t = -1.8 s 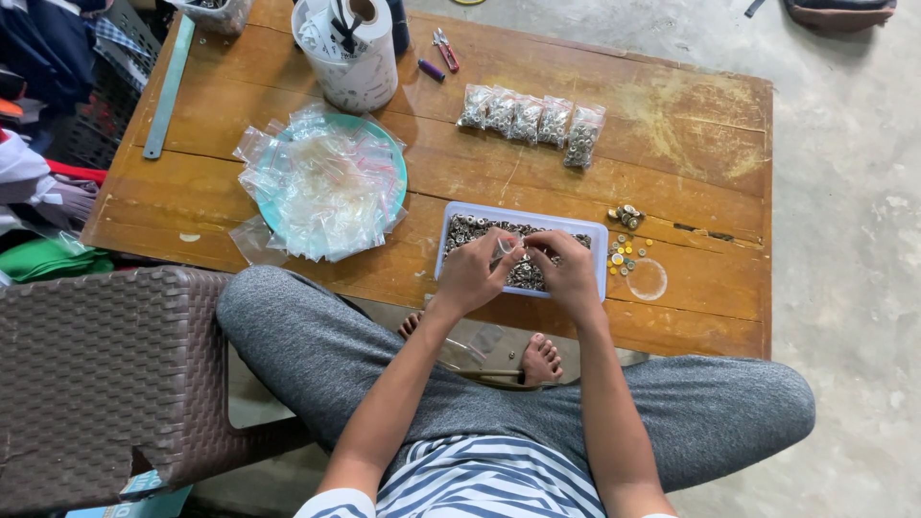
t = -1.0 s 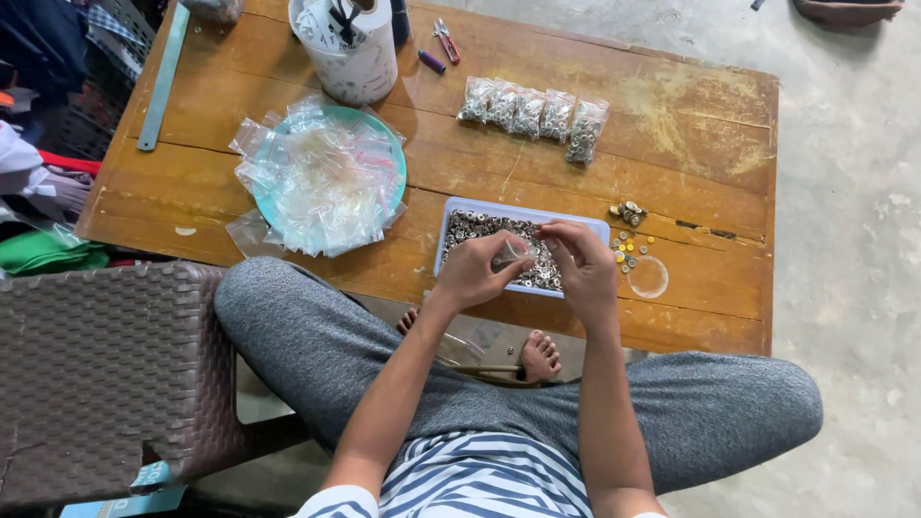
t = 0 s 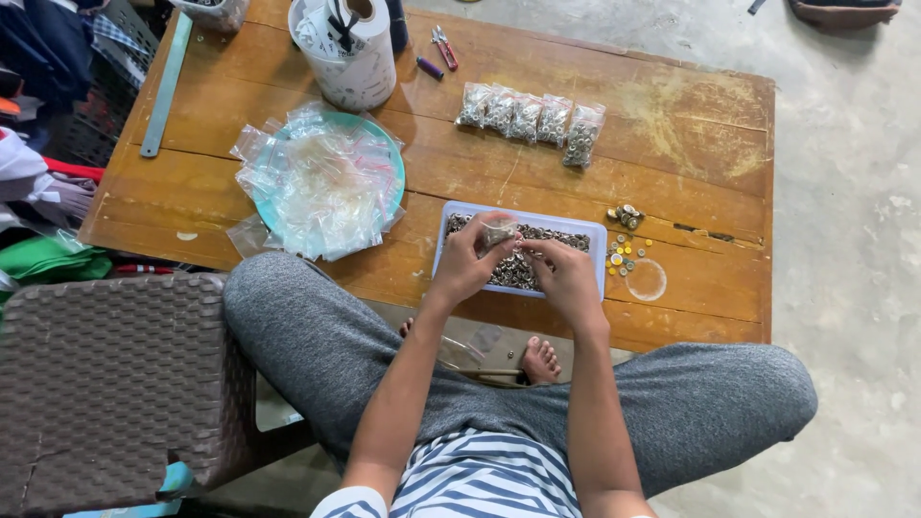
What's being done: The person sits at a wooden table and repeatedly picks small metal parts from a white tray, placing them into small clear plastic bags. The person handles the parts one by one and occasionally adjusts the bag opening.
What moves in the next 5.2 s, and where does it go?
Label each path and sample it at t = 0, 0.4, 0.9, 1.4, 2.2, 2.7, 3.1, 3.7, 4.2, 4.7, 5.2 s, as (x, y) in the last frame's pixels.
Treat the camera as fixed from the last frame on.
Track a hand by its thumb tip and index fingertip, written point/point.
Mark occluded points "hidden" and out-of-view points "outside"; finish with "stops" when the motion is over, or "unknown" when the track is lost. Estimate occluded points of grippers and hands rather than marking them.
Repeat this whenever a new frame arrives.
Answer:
small clear plastic bag of metal parts: (498, 233) (508, 236) (527, 254) (524, 256) (514, 243) (525, 257) (513, 243) (503, 225) (495, 220) (482, 224) (493, 225)
left hand: (520, 247)/(509, 220) (526, 245)/(524, 221) (539, 266)/(536, 246) (539, 266)/(532, 249) (538, 252)/(525, 243) (539, 268)/(529, 256) (533, 252)/(529, 235) (524, 241)/(510, 211) (513, 229)/(503, 204) (507, 234)/(487, 197) (520, 240)/(503, 231)
right hand: (528, 259)/(518, 245) (539, 240)/(535, 227) (542, 246)/(544, 226) (536, 244)/(532, 234) (544, 242)/(542, 231) (532, 240)/(538, 240) (561, 229)/(555, 226) (516, 265)/(513, 242) (526, 250)/(523, 241) (500, 270)/(499, 253) (539, 255)/(529, 250)

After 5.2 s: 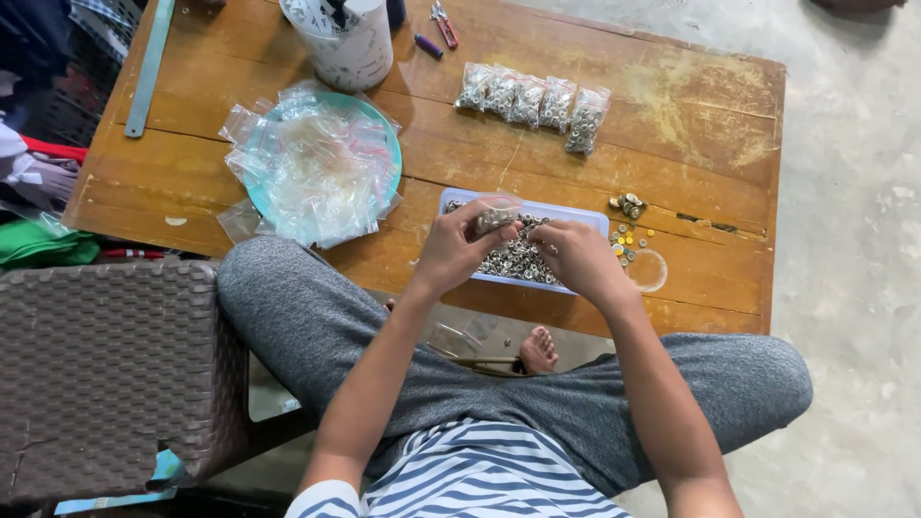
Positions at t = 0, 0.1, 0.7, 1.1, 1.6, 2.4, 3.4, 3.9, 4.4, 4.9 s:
small clear plastic bag of metal parts: (495, 219) (507, 224) (525, 235) (527, 239) (507, 219) (506, 226) (515, 234) (517, 243) (513, 235) (509, 241)
left hand: (523, 235)/(505, 225) (531, 243)/(518, 230) (540, 242)/(526, 237) (547, 262)/(543, 233) (530, 234)/(517, 213) (538, 243)/(520, 214) (537, 251)/(526, 225) (539, 258)/(535, 232) (537, 243)/(525, 238) (533, 244)/(522, 246)
right hand: (540, 248)/(530, 243) (540, 247)/(534, 240) (551, 226)/(553, 211) (555, 231)/(550, 223) (542, 245)/(543, 230) (544, 247)/(534, 230) (544, 228)/(543, 220) (538, 235)/(533, 228) (537, 256)/(545, 231) (532, 253)/(532, 250)

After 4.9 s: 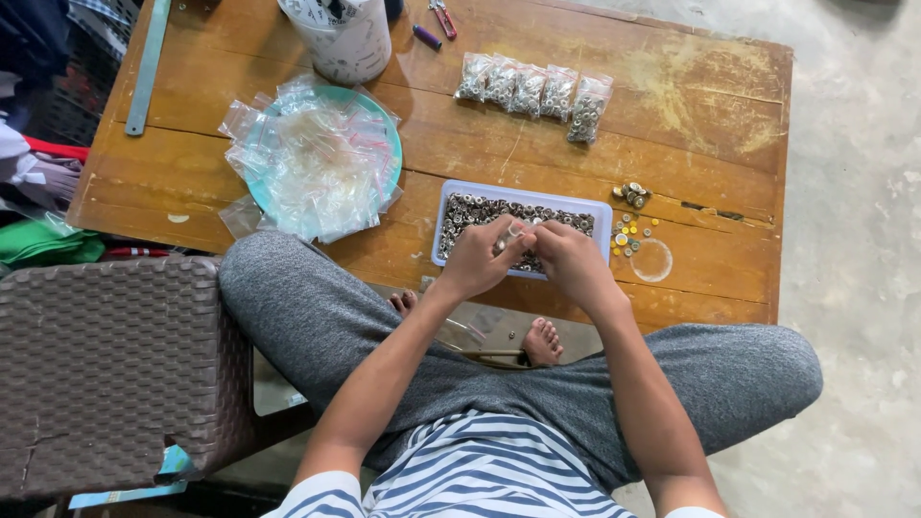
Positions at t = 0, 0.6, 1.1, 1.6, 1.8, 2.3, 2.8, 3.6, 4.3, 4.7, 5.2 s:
small clear plastic bag of metal parts: (511, 237) (522, 242) (517, 237) (490, 208) (502, 216) (499, 220) (505, 223) (514, 232) stops
left hand: (536, 241)/(525, 242) (549, 268)/(535, 237) (539, 249)/(526, 234) (509, 221)/(497, 185) (531, 232)/(506, 188) (532, 230)/(516, 203) (533, 227)/(518, 225) (534, 239)/(530, 230) (532, 237)/(531, 234) (536, 241)/(527, 238) (538, 244)/(529, 241)
right hand: (535, 249)/(534, 246) (551, 235)/(541, 220) (539, 228)/(530, 218) (554, 224)/(550, 210) (531, 258)/(526, 238) (535, 260)/(530, 246) (533, 253)/(533, 242) (537, 227)/(541, 216) (533, 258)/(530, 240) (533, 256)/(540, 247) (536, 247)/(535, 244)

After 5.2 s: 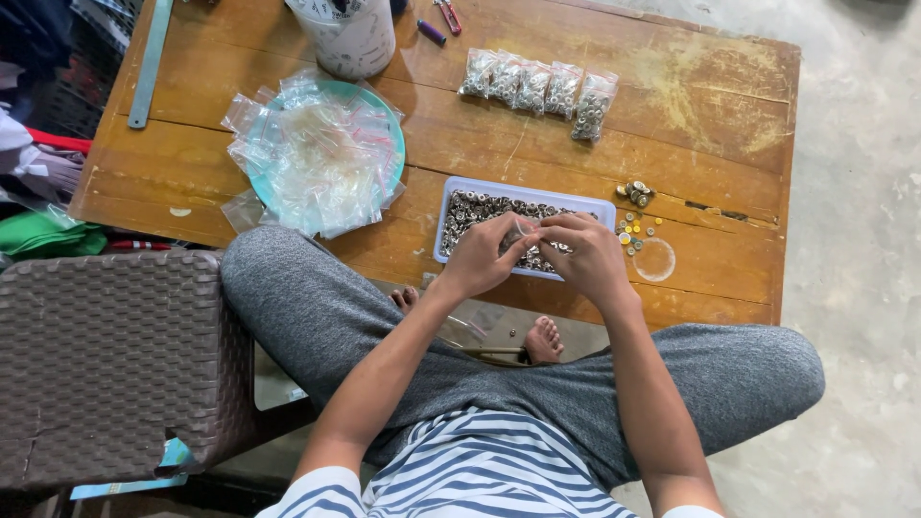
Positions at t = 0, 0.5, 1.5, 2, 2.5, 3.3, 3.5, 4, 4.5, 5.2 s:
small clear plastic bag of metal parts: (520, 235) (523, 239) (501, 214) (502, 215) (501, 215) (501, 220) (500, 216) (510, 224) (519, 228) (517, 231)
left hand: (542, 242)/(532, 238) (541, 249)/(532, 240) (518, 222)/(515, 197) (520, 225)/(517, 200) (519, 223)/(515, 203) (527, 221)/(517, 209) (521, 217)/(518, 215) (533, 227)/(527, 220) (540, 237)/(535, 227) (535, 236)/(528, 234)
right hand: (540, 244)/(539, 241) (544, 232)/(543, 224) (564, 245)/(549, 231) (558, 236)/(549, 217) (601, 211)/(594, 201) (619, 198)/(617, 188) (552, 224)/(555, 211) (536, 233)/(534, 222) (539, 222)/(552, 216) (546, 231)/(544, 218)

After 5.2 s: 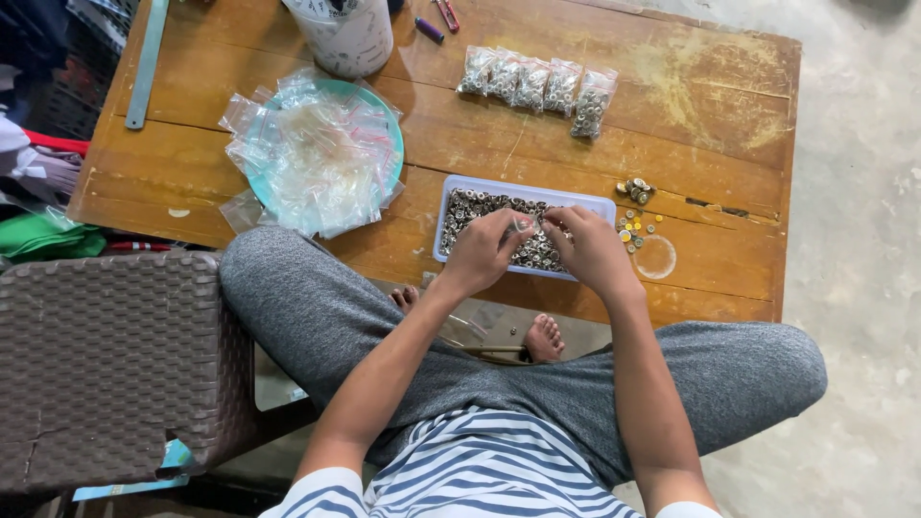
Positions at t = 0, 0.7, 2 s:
left hand: (536, 233)/(529, 230) (533, 228)/(524, 207) (544, 245)/(529, 240)
right hand: (547, 227)/(545, 215) (543, 240)/(534, 231) (537, 231)/(534, 214)

